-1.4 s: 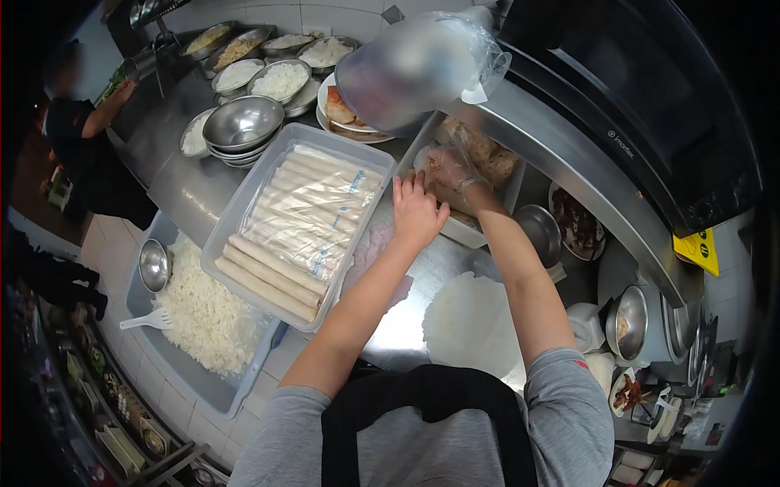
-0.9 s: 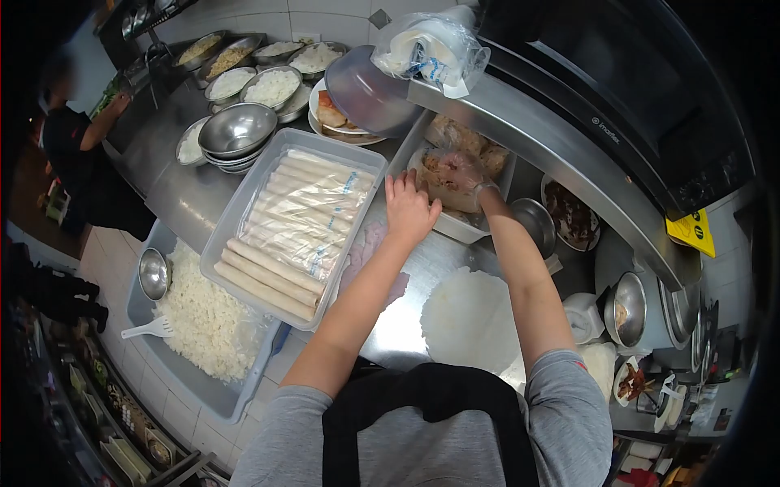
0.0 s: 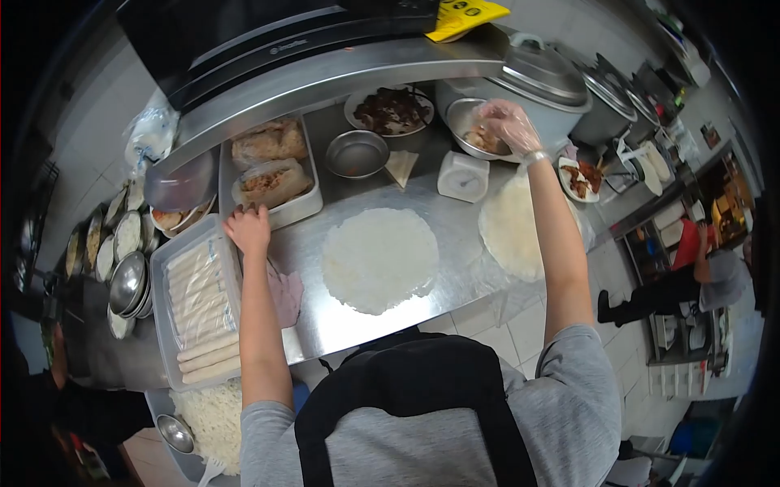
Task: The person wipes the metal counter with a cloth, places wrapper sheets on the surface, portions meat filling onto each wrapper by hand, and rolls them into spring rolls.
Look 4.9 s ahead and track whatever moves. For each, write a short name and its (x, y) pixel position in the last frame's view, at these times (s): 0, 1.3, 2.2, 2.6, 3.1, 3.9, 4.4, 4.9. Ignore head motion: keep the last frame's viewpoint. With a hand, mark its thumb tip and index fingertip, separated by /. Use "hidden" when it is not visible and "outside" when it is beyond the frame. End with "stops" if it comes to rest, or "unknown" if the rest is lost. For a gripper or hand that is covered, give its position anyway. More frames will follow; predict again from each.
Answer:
portion of orange meat filling: (480, 139) (476, 140) (405, 235) (374, 264) (369, 267) (365, 269) (363, 271) (352, 277)
left hand: (262, 203)/(252, 201) (467, 143)/(455, 125) (346, 238)/(341, 228) (356, 312)/(351, 294) (355, 313)/(353, 294) (354, 316)/(351, 295) (353, 316)/(353, 295) (347, 321)/(346, 302)
right hand: (487, 120)/(480, 115) (463, 138)/(467, 129) (400, 245)/(395, 232) (371, 266)/(364, 249) (369, 275)/(358, 259) (368, 283)/(356, 268) (369, 279)/(353, 257) (378, 296)/(350, 275)

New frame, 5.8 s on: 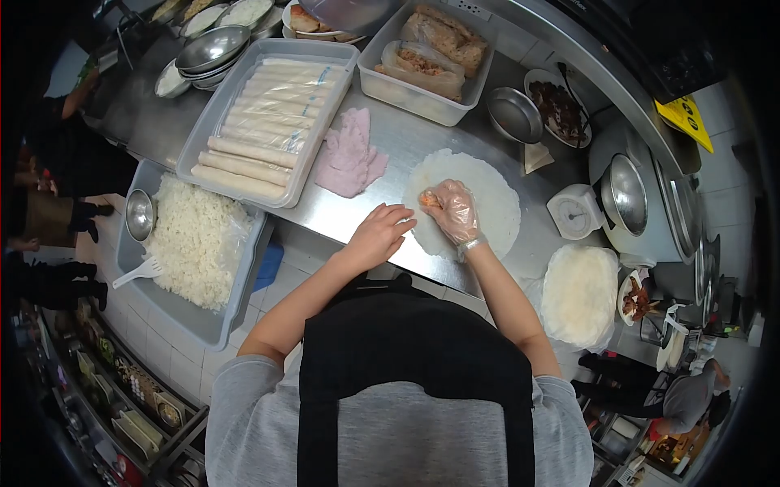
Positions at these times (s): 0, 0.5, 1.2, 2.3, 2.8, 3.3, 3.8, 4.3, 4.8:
left hand: (400, 235)/(412, 219) (400, 215)/(409, 193) (410, 218)/(411, 175) (411, 218)/(411, 175) (411, 218)/(413, 175) (416, 221)/(421, 166) stops
right hand: (423, 210)/(430, 188) (427, 224)/(421, 195) (419, 204)/(424, 186) (420, 203)/(424, 188) (440, 211)/(445, 190) (439, 217)/(452, 195) (450, 213)/(450, 196) (445, 216)/(453, 194) (456, 220)/(458, 199)

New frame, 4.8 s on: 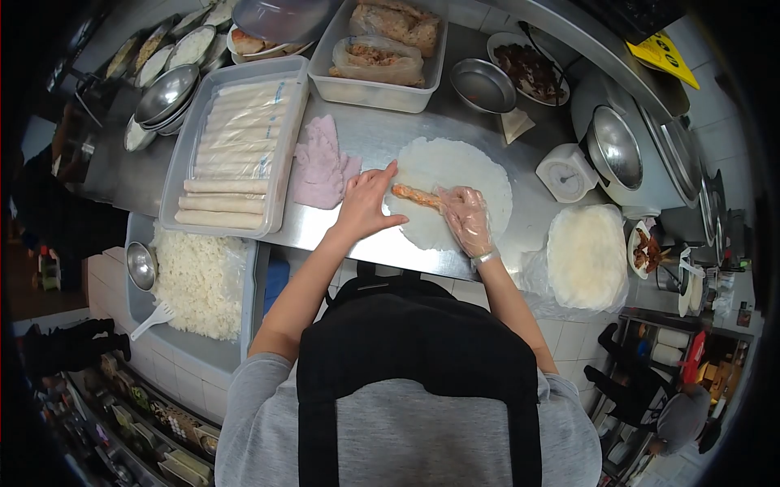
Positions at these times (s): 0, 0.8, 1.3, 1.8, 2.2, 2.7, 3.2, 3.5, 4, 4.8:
portion of orange meat filling: (420, 197) (424, 198) (433, 200) (431, 199) (435, 201) stops
right hand: (442, 208)/(440, 187) (445, 205)/(445, 186) (453, 220)/(459, 193) (453, 206)/(453, 190) (462, 216)/(466, 193) (457, 210)/(457, 193) (471, 220)/(475, 195) (464, 218)/(468, 197) (475, 212)/(472, 194) (470, 227)/(478, 191)

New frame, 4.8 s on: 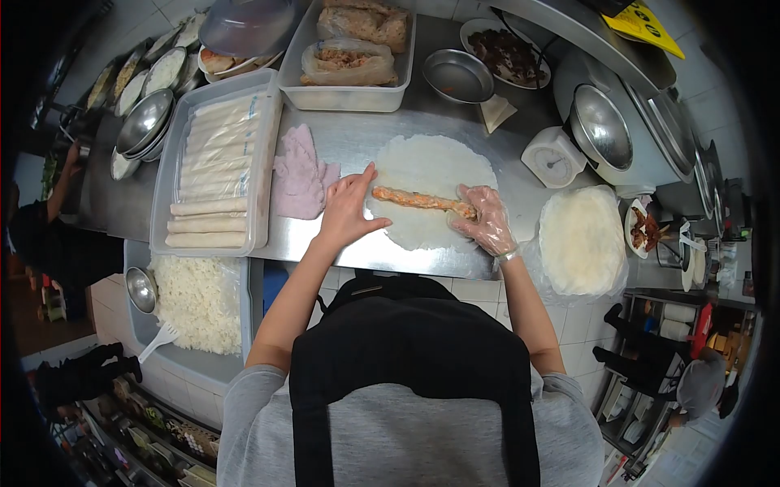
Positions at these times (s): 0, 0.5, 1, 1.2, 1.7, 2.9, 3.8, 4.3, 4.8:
right hand: (455, 223)/(461, 185) (455, 223)/(462, 187) (459, 213)/(457, 192) (461, 213)/(459, 193) (462, 210)/(466, 190) (469, 218)/(472, 195) (394, 202)/(393, 183) (373, 196)/(372, 177) (438, 208)/(444, 196)

